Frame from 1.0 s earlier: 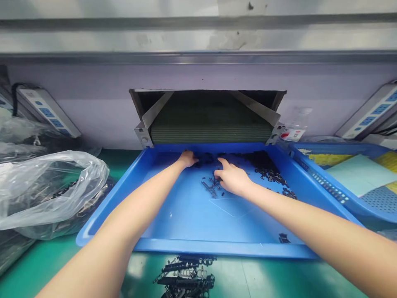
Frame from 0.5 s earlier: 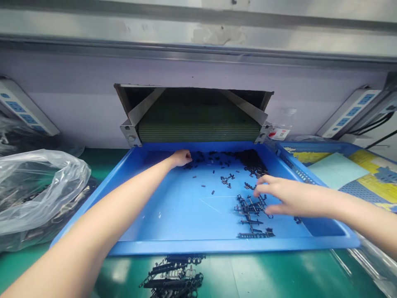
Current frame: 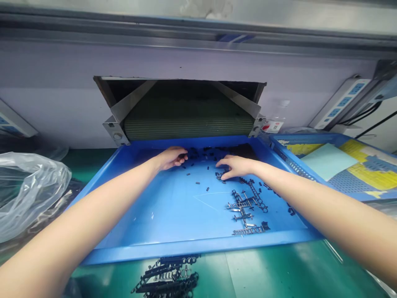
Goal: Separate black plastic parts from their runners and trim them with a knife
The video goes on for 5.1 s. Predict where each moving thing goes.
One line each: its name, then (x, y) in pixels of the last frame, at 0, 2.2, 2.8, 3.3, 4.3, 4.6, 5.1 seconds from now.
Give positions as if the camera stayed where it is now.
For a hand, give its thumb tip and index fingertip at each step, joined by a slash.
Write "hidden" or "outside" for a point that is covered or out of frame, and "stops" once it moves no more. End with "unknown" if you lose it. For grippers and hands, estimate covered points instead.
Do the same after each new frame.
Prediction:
handful of small black plastic bits: (184, 157) (201, 152) (196, 151) (193, 150) hidden hidden outside
left hand: (190, 155)/(188, 158) (202, 153)/(199, 150) (196, 150)/(194, 147) (193, 146)/(192, 146) (194, 164)/(187, 169) (185, 175)/(174, 185) outside
right hand: (223, 178)/(216, 167) (210, 170)/(207, 163) (175, 185)/(171, 179) (167, 171)/(165, 164) (228, 187)/(218, 179) (256, 157)/(252, 152) (217, 189)/(219, 176)

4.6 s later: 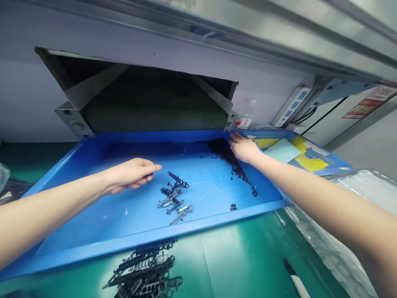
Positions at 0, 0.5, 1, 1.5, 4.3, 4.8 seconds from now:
black plastic runner with parts: (176, 204) (176, 204) (176, 194) (231, 183) outside outside
left hand: (161, 168)/(150, 178) outside outside (120, 212)/(121, 192) outside outside
right hand: (228, 150)/(226, 145) (193, 180)/(195, 168) (175, 178)/(177, 179) (233, 172)/(229, 173) unknown

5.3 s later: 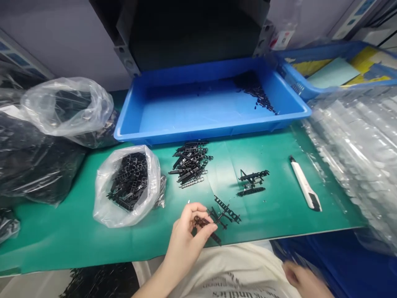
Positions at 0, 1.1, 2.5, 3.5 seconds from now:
black plastic runner with parts: (218, 218) (245, 237) (334, 255) (281, 259)
black plastic runner with parts: (252, 183) (252, 183) (270, 241) (245, 226)
left hand: (212, 222)/(206, 214) (233, 243)/(225, 241) (289, 221)/(273, 221) (236, 215)/(234, 224)

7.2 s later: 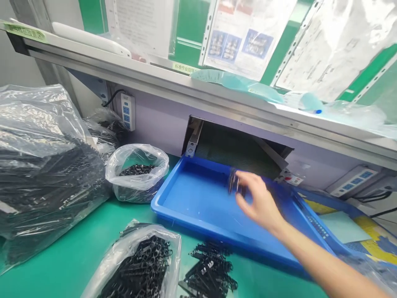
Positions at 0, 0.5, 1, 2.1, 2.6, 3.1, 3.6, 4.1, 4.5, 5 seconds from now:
right hand: (241, 193)/(235, 175) outside outside unknown

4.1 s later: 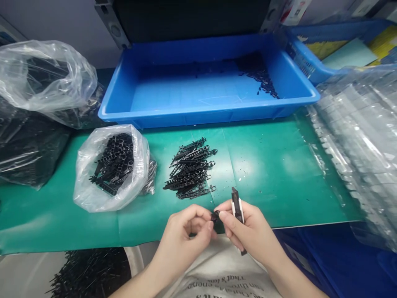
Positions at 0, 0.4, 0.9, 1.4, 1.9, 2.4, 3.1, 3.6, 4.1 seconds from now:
white and black utility knife: (239, 220) (242, 223) (224, 227) (221, 226) (219, 226) (219, 226) (233, 215) (228, 202) (215, 216)
bunch of black plastic parts: (215, 218) (207, 215) (205, 217) (205, 217) (204, 217) (204, 217) (186, 190) (195, 208) (190, 203)
left hand: (213, 221)/(212, 224) (213, 219)/(214, 212) (208, 219)/(207, 220) (209, 219)/(206, 219) (206, 214)/(204, 219) (208, 215)/(206, 218) (186, 189)/(189, 186) (204, 209)/(203, 206) (200, 208)/(195, 204)
right hand: (218, 210)/(215, 213) (237, 210)/(218, 196) (221, 231)/(206, 211) (220, 228)/(206, 211) (218, 227)/(205, 208) (218, 226)/(203, 209) (215, 210)/(209, 198) (209, 200)/(208, 207) (212, 217)/(198, 199)

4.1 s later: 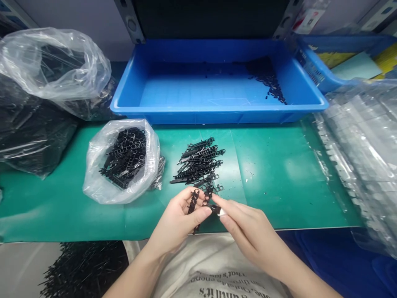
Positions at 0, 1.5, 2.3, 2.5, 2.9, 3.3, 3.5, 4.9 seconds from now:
white and black utility knife: (225, 214) (243, 202) (227, 202) (223, 211) (223, 213) (223, 214) (223, 213) (235, 201)
bunch of black plastic parts: (200, 200) (202, 195) (199, 199) (200, 200) (199, 202) (200, 202) (199, 201) (201, 191)
left hand: (211, 205)/(205, 202) (205, 193)/(202, 188) (208, 200)/(205, 197) (210, 201)/(205, 195) (211, 206)/(206, 199) (211, 205)/(206, 200) (213, 204)/(206, 200) (200, 190)/(201, 187)
right hand: (223, 215)/(208, 197) (230, 197)/(223, 186) (223, 203)/(210, 190) (224, 213)/(208, 199) (224, 214)/(210, 199) (224, 214)/(211, 199) (223, 214)/(210, 198) (219, 197)/(213, 190)

